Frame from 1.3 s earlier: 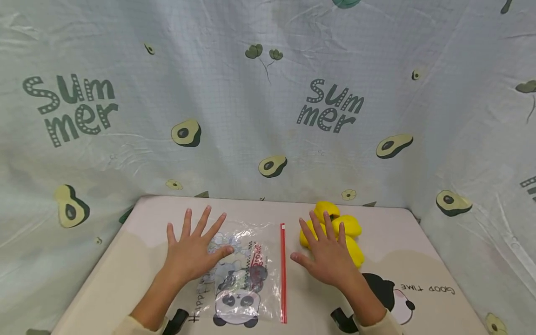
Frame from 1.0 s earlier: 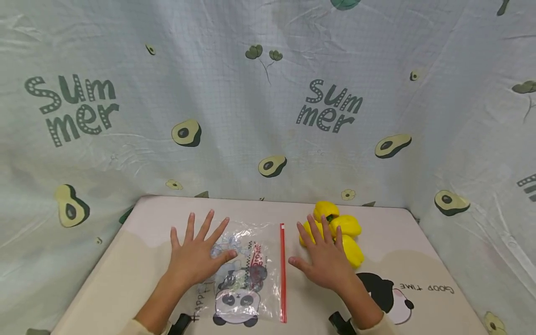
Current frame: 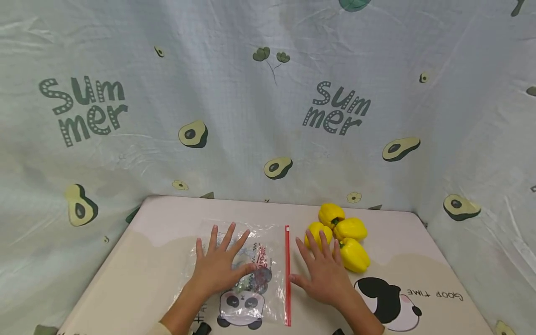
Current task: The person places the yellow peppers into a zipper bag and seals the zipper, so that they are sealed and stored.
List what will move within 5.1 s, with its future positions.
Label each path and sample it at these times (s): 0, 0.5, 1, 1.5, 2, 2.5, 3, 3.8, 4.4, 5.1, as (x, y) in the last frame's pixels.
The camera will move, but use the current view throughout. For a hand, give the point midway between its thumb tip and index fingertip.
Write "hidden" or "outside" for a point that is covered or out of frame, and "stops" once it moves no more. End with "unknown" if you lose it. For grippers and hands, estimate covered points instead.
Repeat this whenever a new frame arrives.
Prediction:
left hand: (249, 247) (259, 251) (263, 259) (266, 262) (267, 266) (267, 271) (267, 271) (262, 271) (255, 264) (253, 265)

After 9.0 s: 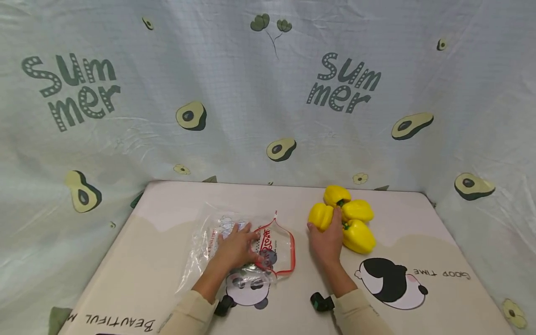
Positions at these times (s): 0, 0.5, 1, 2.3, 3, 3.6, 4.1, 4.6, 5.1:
yellow bell pepper: (322, 217) (321, 216) (317, 219) (302, 224) (296, 230) (288, 236) (279, 241) (276, 240) (275, 238)
right hand: (320, 214) (321, 217) (319, 217) (305, 223) (297, 228) (289, 233) (281, 239) (277, 237) (275, 235)

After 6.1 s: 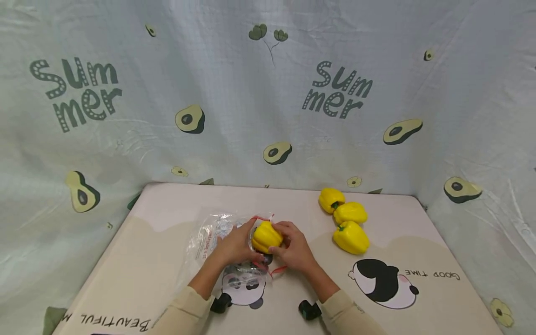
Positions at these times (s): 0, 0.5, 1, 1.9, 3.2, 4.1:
yellow bell pepper: (267, 237) (263, 235) (262, 234) (260, 230) (256, 224) (253, 218)
right hand: (266, 235) (264, 233) (266, 235) (265, 229) (261, 226) (259, 220)

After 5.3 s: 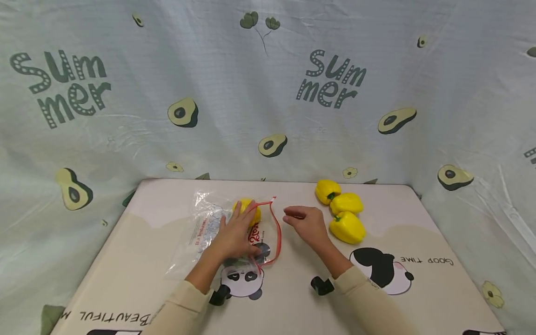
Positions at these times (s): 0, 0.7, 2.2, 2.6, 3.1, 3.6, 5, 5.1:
yellow bell pepper: (348, 228) (348, 228) (346, 227) (342, 227) (334, 230) (325, 232) (305, 235) (302, 235)
right hand: (280, 214) (321, 209) (348, 228) (345, 228) (337, 230) (328, 231) (308, 234) (306, 234)

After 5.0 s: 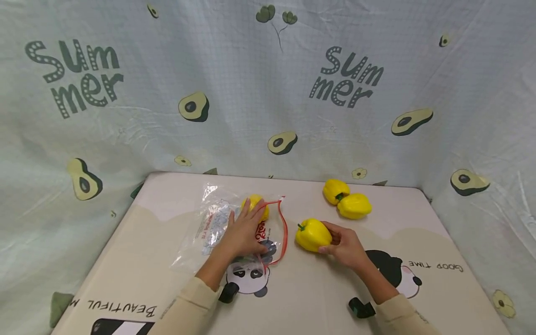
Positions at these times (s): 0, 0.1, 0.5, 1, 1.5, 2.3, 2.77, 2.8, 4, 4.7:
yellow bell pepper: (313, 235) (311, 235) (301, 234) (288, 232) (275, 228) (274, 224) (269, 221) (268, 221) (260, 212) (259, 209)
right hand: (316, 234) (313, 234) (303, 233) (289, 230) (276, 228) (273, 223) (268, 219) stops

